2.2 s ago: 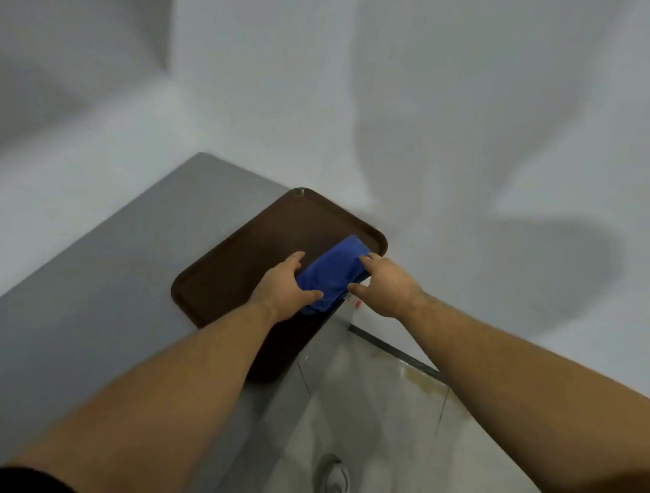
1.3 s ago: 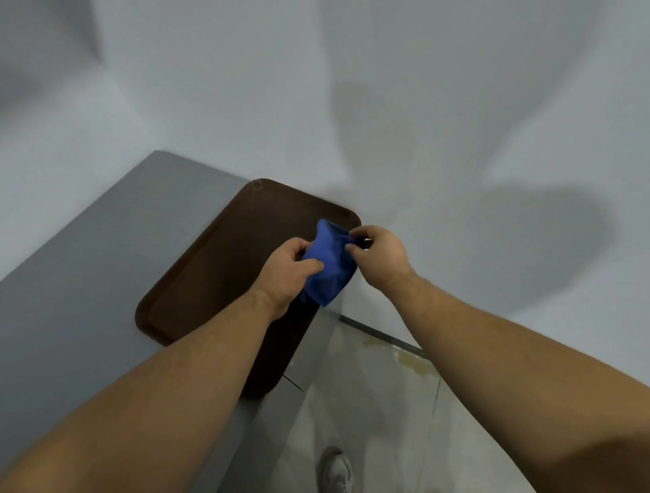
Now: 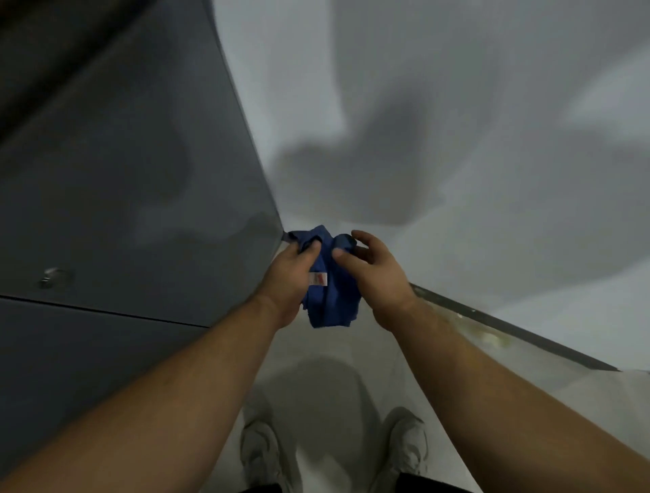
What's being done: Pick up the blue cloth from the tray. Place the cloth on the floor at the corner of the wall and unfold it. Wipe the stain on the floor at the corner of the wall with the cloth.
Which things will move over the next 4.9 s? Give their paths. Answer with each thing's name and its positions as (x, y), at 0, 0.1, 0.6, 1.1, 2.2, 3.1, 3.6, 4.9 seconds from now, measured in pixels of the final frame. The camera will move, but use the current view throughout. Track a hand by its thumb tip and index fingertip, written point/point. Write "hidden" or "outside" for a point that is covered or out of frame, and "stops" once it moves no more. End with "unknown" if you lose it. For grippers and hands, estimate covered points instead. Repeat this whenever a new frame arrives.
blue cloth: (328, 278) (322, 283) (329, 301) (333, 312) (332, 288) (328, 287) (335, 297) (360, 304)
left hand: (315, 240)/(326, 240) (316, 259)/(324, 257) (310, 287)/(315, 277) (323, 313)/(324, 307) (313, 295)/(314, 281) (309, 293)/(301, 278) (305, 294)/(304, 279) (322, 301)/(324, 283)
right hand: (337, 254)/(347, 237) (331, 268)/(336, 256) (331, 289)/(329, 291) (346, 294)/(341, 295) (323, 296)/(326, 277) (309, 294)/(310, 275) (319, 302)/(318, 283) (346, 301)/(356, 283)

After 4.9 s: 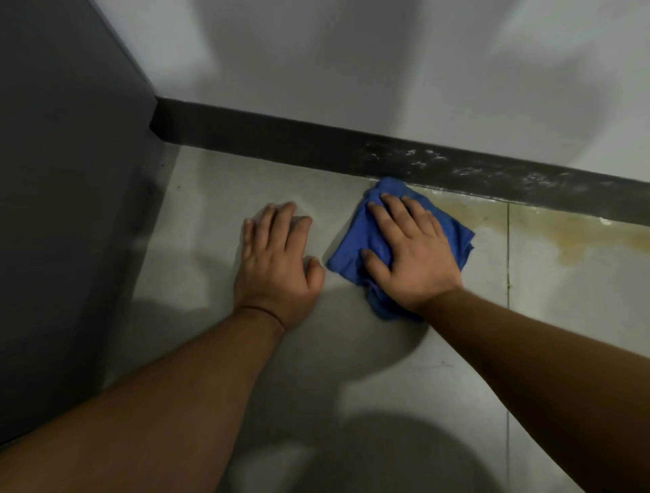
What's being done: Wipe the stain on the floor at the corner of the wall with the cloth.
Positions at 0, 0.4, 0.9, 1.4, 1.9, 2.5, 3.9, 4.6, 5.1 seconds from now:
blue cloth: (399, 247) (389, 242) (384, 235) (386, 243) (427, 245) (473, 256) (462, 254) (461, 246) (405, 230)
left hand: (309, 262)/(303, 220) (309, 259)/(302, 220) (309, 259)/(302, 220) (309, 261)/(301, 221) (312, 261)/(306, 220) (383, 264)/(370, 222) (382, 264)/(369, 221) (379, 261)/(367, 219) (307, 242)/(302, 206)
right hand: (365, 248)/(377, 202) (360, 249)/(360, 200) (350, 242)/(348, 192) (347, 250)/(349, 205) (389, 235)/(400, 194) (438, 241)/(454, 202) (433, 240)/(444, 203) (431, 229)/(437, 196) (371, 222)/(372, 182)

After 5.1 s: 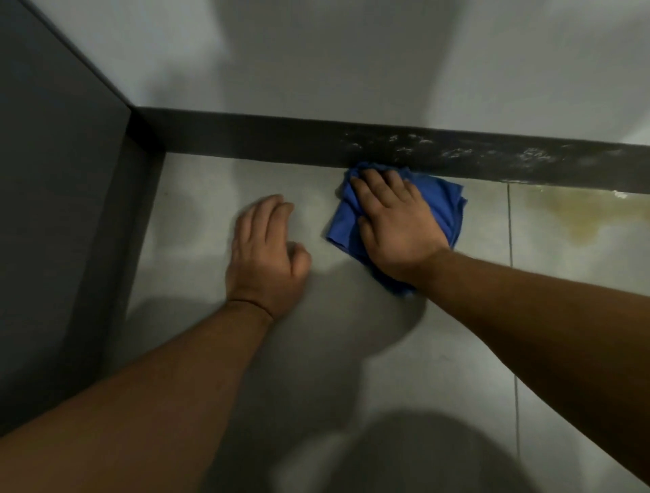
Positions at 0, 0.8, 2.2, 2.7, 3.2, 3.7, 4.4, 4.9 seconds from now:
blue cloth: (396, 222) (402, 226) (344, 165) (446, 199) (497, 195) (467, 194) (522, 200) (494, 194)
left hand: (292, 242)/(286, 204) (300, 246)/(294, 211) (301, 249)/(293, 212) (304, 248)/(296, 212) (316, 243)/(301, 215) (399, 254)/(380, 218) (404, 252)/(382, 216) (403, 258)/(381, 217)
right hand: (359, 216)/(358, 174) (373, 216)/(367, 185) (344, 180)/(339, 166) (440, 185)/(435, 164) (493, 185)/(482, 158) (470, 191)/(458, 180) (533, 186)/(516, 168) (500, 175)/(491, 159)

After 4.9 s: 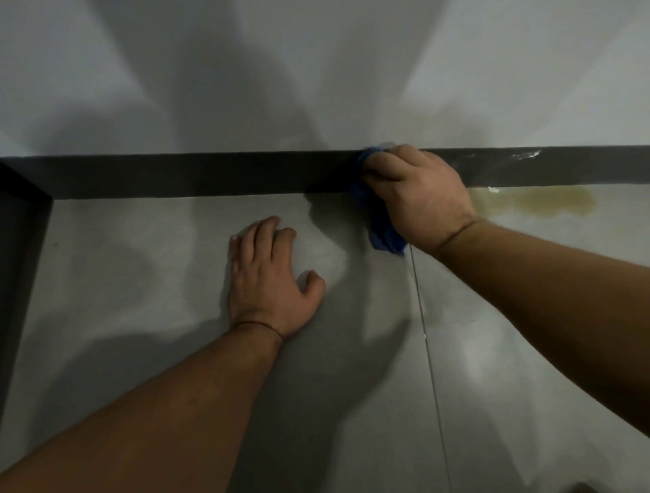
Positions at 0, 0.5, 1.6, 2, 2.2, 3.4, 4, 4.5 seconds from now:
blue cloth: (381, 203) (375, 228) (388, 262) (402, 254) (381, 249) (459, 242) (458, 248) (485, 241)
left hand: (312, 275)/(289, 237) (297, 274)/(285, 239) (229, 289)/(217, 258) (429, 277)/(423, 249) (415, 272)/(388, 225) (481, 271)/(470, 219) (478, 278)/(471, 225) (505, 269)/(503, 217)
right hand: (380, 186)/(373, 173) (342, 225)/(327, 203) (350, 246)/(350, 215) (461, 258)/(442, 239) (518, 269)/(513, 255) (564, 284)/(572, 263) (558, 284)/(572, 254) (576, 273)/(597, 251)

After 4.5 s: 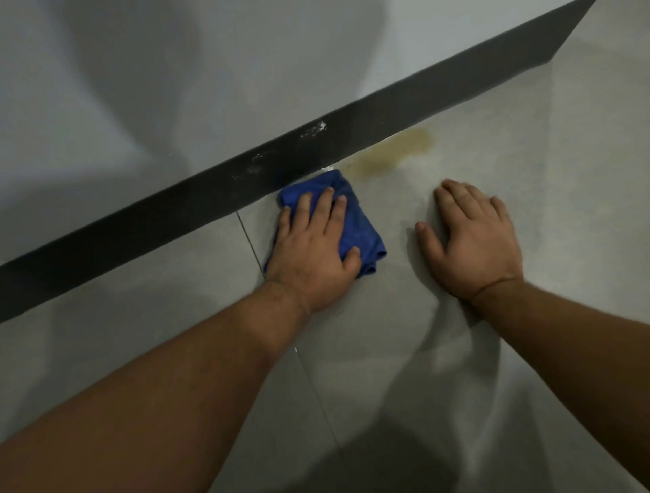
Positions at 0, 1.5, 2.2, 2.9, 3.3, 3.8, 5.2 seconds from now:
blue cloth: (327, 226) (352, 209) (367, 189) (398, 182) (411, 166) (415, 161) (359, 264)
left hand: (354, 245)/(337, 194) (382, 228)/(366, 177) (394, 207)/(374, 159) (421, 205)/(408, 155) (437, 180)/(419, 132) (440, 177)/(426, 129) (396, 280)/(374, 226)
right hand: (422, 220)/(443, 186) (460, 224)/(461, 191) (480, 207)/(487, 180) (481, 210)/(488, 178) (481, 209)/(487, 178) (481, 209)/(487, 178) (472, 221)/(472, 195)

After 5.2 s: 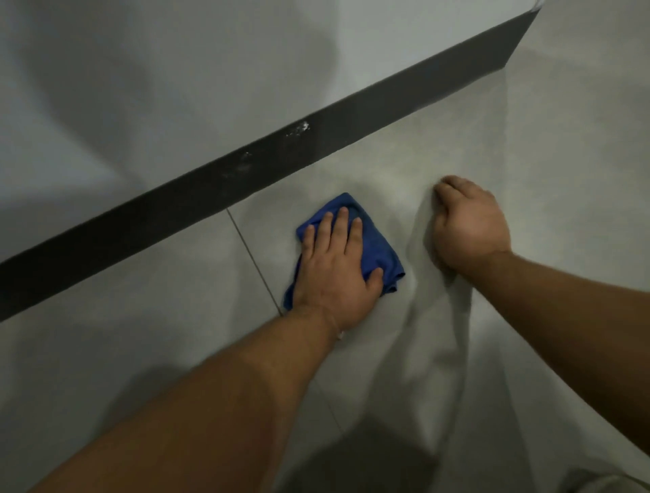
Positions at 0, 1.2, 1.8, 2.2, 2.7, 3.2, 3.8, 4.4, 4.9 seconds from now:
blue cloth: (344, 252) (270, 233) (299, 222) (373, 187) (375, 183) (391, 179) (276, 190) (270, 201) (297, 187)
left hand: (378, 264)/(356, 217) (232, 283)/(215, 255) (239, 283)/(216, 256) (250, 265)/(226, 240) stops
right hand: (443, 209)/(442, 186) (238, 233)/(224, 209) (263, 223)/(255, 199) (343, 176)/(342, 154) (339, 167)/(340, 152) (389, 138)/(389, 134) (275, 159)/(288, 138) (270, 172)/(276, 151) (309, 163)/(307, 152)

